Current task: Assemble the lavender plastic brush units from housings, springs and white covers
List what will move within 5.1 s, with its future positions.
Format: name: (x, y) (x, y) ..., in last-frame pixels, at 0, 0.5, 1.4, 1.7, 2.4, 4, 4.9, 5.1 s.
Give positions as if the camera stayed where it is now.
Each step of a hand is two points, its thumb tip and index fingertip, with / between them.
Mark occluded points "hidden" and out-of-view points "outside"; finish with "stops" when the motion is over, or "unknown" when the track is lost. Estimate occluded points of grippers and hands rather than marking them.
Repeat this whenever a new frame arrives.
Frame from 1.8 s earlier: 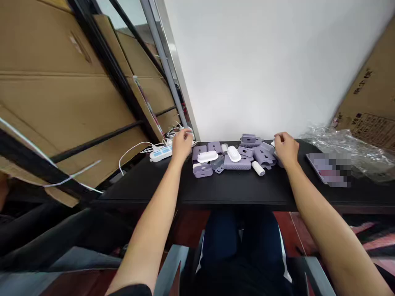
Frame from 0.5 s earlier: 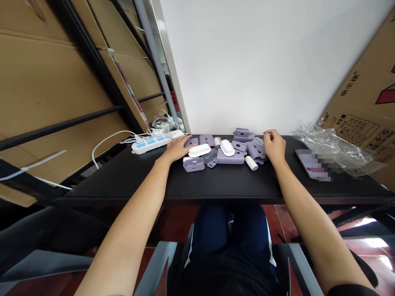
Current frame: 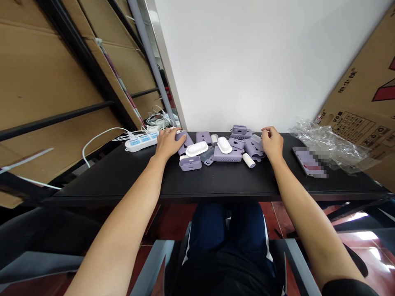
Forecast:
lavender ribbed housing: (184, 141) (177, 137) (170, 132) (169, 131) (207, 115) (186, 122) stops
white roller: (183, 157) (183, 157) (179, 154) (181, 154) (218, 127) (197, 133) stops
left hand: (185, 135)/(182, 130) (163, 123)/(164, 130) unknown
right hand: (265, 132)/(260, 131) (266, 133)/(262, 132) (184, 158)/(188, 151) (184, 155)/(189, 154) (207, 124)/(212, 123) (201, 128)/(201, 132) (201, 131)/(203, 124) (201, 131)/(203, 122)

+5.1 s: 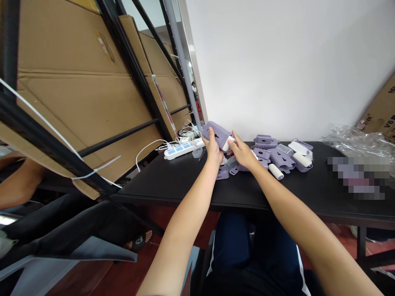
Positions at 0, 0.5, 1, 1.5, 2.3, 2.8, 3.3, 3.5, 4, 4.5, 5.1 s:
lavender ribbed housing: (217, 134) (218, 135) (213, 132) (207, 133) (200, 134) (174, 136) (178, 137) (182, 136) (197, 132) (201, 135) (205, 137)
white roller: (228, 144) (229, 144) (228, 144) (221, 141) (215, 139) (190, 138) (193, 138) (196, 137) (207, 137) (211, 141) (215, 147)
clear plastic cover: (197, 153) (197, 153) (197, 153) (197, 153) (197, 153) (197, 153) (203, 151) (206, 150) (213, 148) (212, 147) (217, 145)
left hand: (209, 127)/(207, 128) (210, 127)/(209, 128) (204, 127)/(201, 125) (195, 128)/(194, 128) (189, 131)/(187, 130) (161, 134)/(160, 134) (162, 138)/(165, 139) (169, 137)/(172, 138) (184, 128)/(189, 129) unknown
right hand: (228, 141)/(228, 133) (227, 140)/(228, 133) (226, 142)/(228, 137) (229, 139)/(231, 147) (239, 132)/(235, 144) (227, 161)/(223, 159) (195, 156)/(197, 150) (199, 159)/(198, 155) (215, 152)/(216, 139) (214, 155)/(211, 140) (216, 150)/(221, 137)

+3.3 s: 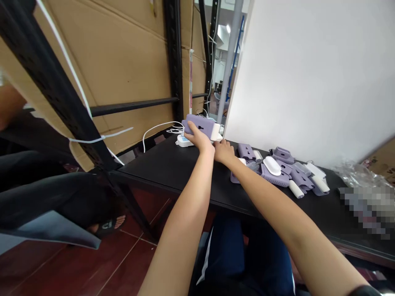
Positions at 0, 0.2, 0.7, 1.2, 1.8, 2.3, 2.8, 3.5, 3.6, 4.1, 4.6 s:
lavender ribbed housing: (200, 126) (205, 126) (223, 127) (226, 131) (231, 135) (230, 133) (231, 135) (237, 135) (234, 140) (209, 153) (210, 145)
white roller: (215, 132) (220, 132) (232, 134) (235, 140) (238, 147) (238, 148) (239, 149) (240, 150) (233, 153) (201, 160) (206, 156)
clear plastic cover: (232, 149) (236, 149) (246, 149) (250, 148) (250, 147) (250, 149) (249, 150) (246, 150) (236, 153) (204, 161) (208, 157)
left hand: (186, 122)/(184, 124) (193, 123)/(193, 125) (212, 119)/(215, 121) unknown
right hand: (213, 150)/(214, 145) (216, 155)/(214, 150) (245, 154)/(246, 141) (245, 157)/(245, 141) (245, 152)/(249, 140) (242, 152)/(246, 143) (243, 151)/(246, 143) (248, 148)/(249, 141) (254, 148)/(256, 139) (258, 150)/(254, 144) (229, 165)/(232, 162)

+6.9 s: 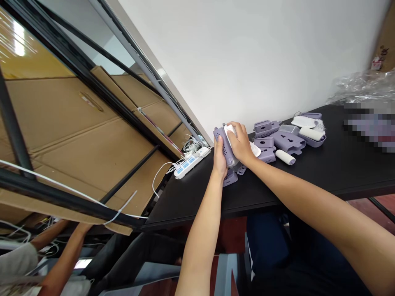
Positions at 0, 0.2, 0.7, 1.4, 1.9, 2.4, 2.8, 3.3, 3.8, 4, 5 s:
lavender ribbed housing: (222, 145) (223, 146) (223, 146) (209, 144) (195, 159) (196, 163) (197, 167) (197, 170) stops
white oval brush insert: (230, 132) (227, 133) (228, 136) (214, 137) (200, 154) (195, 158) (191, 162) (192, 167) stops
metal coil spring: (217, 156) (217, 156) (217, 156) (217, 156) (217, 156) (217, 156) (219, 157) (220, 146) (221, 134) (221, 130) (231, 129)
right hand: (229, 131)/(226, 126) (225, 134)/(221, 125) (222, 134)/(218, 126) (224, 133)/(221, 126) (227, 136)/(222, 131) (229, 149)/(222, 150) (227, 144)/(225, 145) (232, 129)/(229, 133) (238, 125)/(233, 125) (233, 127)/(230, 128) unknown

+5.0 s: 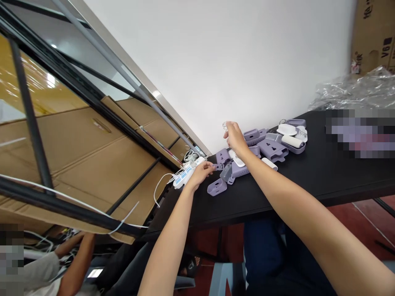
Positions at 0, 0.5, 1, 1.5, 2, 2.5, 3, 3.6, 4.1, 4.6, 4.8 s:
metal coil spring: (217, 142) (221, 141) (221, 149) (221, 152) (220, 149) (221, 149) (224, 149) (225, 148) (223, 148) (221, 148) (223, 151)
small lavender slotted plate: (217, 167) (213, 150) (215, 154) (215, 156) (217, 148) (218, 149) (221, 148) (222, 149) (223, 148) (219, 150) (219, 150)
left hand: (218, 168)/(214, 168) (214, 149)/(213, 148) (212, 154)/(214, 159) (219, 160)/(218, 148) (219, 150)/(217, 147) (217, 150)/(219, 141) (220, 151)/(223, 143) (223, 152)/(224, 143) (223, 153)/(224, 144) (220, 152)/(222, 146) (219, 153)/(221, 146)

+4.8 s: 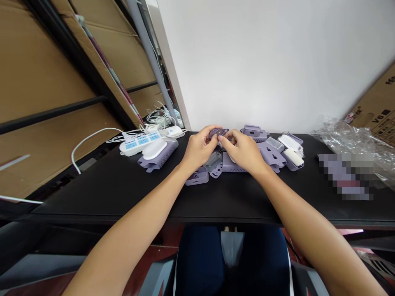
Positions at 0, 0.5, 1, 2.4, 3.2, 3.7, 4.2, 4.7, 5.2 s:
metal coil spring: (228, 138) (234, 149) (239, 138) (213, 112) (227, 127) (225, 126) (225, 126) (224, 127) (222, 130)
small lavender slotted plate: (217, 133) (218, 133) (222, 127) (188, 122) (200, 127) stops
lavender end cap: (197, 177) (197, 177) (197, 177) (185, 191) (253, 120) (246, 124) (245, 124) (243, 124) (241, 126)
left hand: (217, 136)/(221, 129) (216, 133)/(220, 125) (214, 127)/(220, 130) (199, 119)/(194, 120) (210, 126)/(207, 128) (210, 126)/(206, 127) (212, 127)/(207, 127) (215, 129)/(211, 128) (215, 129)/(211, 129)
right hand: (219, 138)/(222, 143) (230, 133)/(230, 133) (225, 136)/(220, 130) (182, 198)/(188, 183) (259, 115)/(254, 121) (251, 116)/(247, 122) (248, 117)/(245, 119) (244, 120)/(243, 117) (241, 122)/(241, 118)

